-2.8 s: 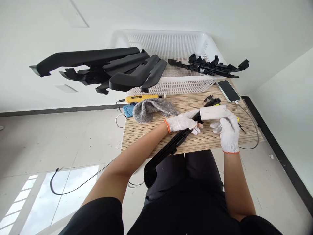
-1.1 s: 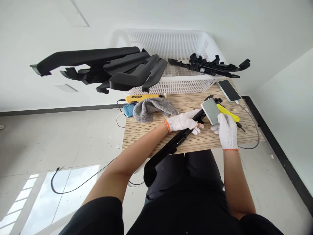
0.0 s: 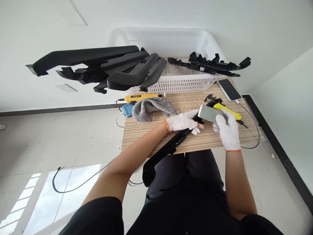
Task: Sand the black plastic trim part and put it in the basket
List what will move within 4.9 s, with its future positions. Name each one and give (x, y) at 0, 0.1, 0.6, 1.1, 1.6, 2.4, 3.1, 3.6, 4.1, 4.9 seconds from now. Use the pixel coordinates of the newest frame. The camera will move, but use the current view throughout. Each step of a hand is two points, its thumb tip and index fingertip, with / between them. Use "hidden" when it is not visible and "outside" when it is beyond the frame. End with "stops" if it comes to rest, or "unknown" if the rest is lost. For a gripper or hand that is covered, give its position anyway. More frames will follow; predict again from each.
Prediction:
white and grey sanding block: (210, 114) (206, 114) (204, 113) (210, 115) (214, 111) (217, 110) (215, 111) (218, 109) (216, 110) (211, 116)
right hand: (217, 115)/(220, 109) (215, 115)/(217, 110) (211, 115)/(212, 112) (217, 117)/(215, 113) (218, 116)/(220, 113) (219, 117)/(220, 113) (216, 118)/(221, 109) (222, 112)/(219, 117) (221, 113)/(218, 116) (220, 114)/(222, 120)

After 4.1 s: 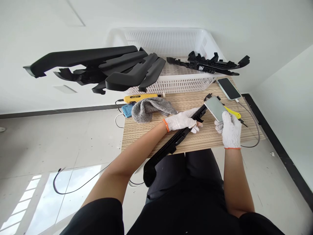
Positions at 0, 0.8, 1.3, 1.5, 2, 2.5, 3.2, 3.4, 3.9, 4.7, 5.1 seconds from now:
white and grey sanding block: (216, 109) (211, 115) (211, 115) (211, 115) (211, 114) (212, 113) (206, 113) (206, 113) (203, 112) (214, 109) (211, 111)
right hand: (221, 112)/(218, 116) (220, 113)/(222, 120) (223, 111)/(220, 107) (222, 111)/(220, 108) (222, 112)/(221, 108) (222, 112)/(221, 109) (216, 113)/(214, 109) (217, 111)/(216, 110) (211, 114)/(211, 113) (217, 115)/(222, 114) (217, 115)/(224, 115)

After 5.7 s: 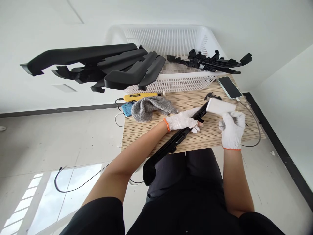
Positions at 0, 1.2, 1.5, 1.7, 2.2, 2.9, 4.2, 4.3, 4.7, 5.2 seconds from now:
white and grey sanding block: (221, 108) (217, 110) (213, 113) (212, 110) (219, 109) (207, 111) (211, 112) (214, 110) (217, 108) (223, 107)
right hand: (221, 114)/(229, 116) (220, 115)/(227, 115) (220, 116)/(225, 111) (212, 117)/(218, 108) (221, 116)/(223, 111) (216, 113)/(217, 108) (219, 113)/(220, 112) (220, 112)/(221, 112) (221, 111)/(223, 114) (230, 117)/(229, 108)

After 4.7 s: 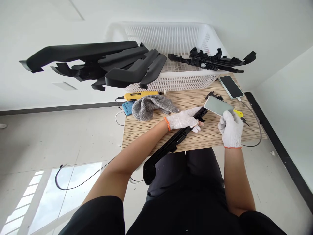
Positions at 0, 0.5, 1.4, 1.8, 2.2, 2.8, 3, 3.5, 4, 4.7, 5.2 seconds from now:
white and grey sanding block: (218, 107) (224, 106) (210, 113) (218, 109) (214, 109) (220, 108) (221, 107) (219, 106) (219, 106) (211, 109) (215, 110)
left hand: (201, 126)/(206, 109) (202, 126)/(207, 109) (203, 126)/(206, 111) (203, 127)/(206, 110) (203, 123)/(205, 110) (205, 123)/(206, 111) (204, 123)/(206, 112) (202, 124)/(206, 113) (202, 120)/(204, 114) (203, 122)/(203, 115) (202, 117)/(203, 114)
right hand: (222, 111)/(224, 113) (231, 116)/(230, 108) (214, 116)/(220, 117) (216, 116)/(222, 119) (215, 114)/(220, 117) (219, 114)/(224, 117) (218, 114)/(223, 117) (217, 114)/(222, 117) (217, 115)/(222, 117) (214, 116)/(219, 107) (221, 113)/(219, 112)

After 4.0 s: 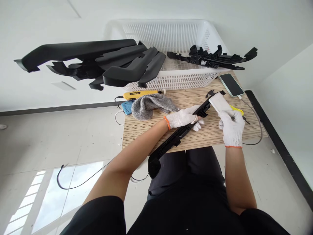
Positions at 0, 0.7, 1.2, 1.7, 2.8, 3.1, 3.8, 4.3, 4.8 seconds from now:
white and grey sanding block: (221, 105) (212, 108) (216, 109) (214, 112) (220, 106) (217, 107) (208, 108) (218, 104) (212, 106)
right hand: (218, 114)/(223, 116) (215, 115)/(220, 106) (222, 111)/(220, 111) (222, 109)/(224, 105) (222, 110)/(225, 103) (220, 110)/(224, 102) (211, 113)/(212, 114) (222, 112)/(223, 109) (215, 114)/(217, 110)

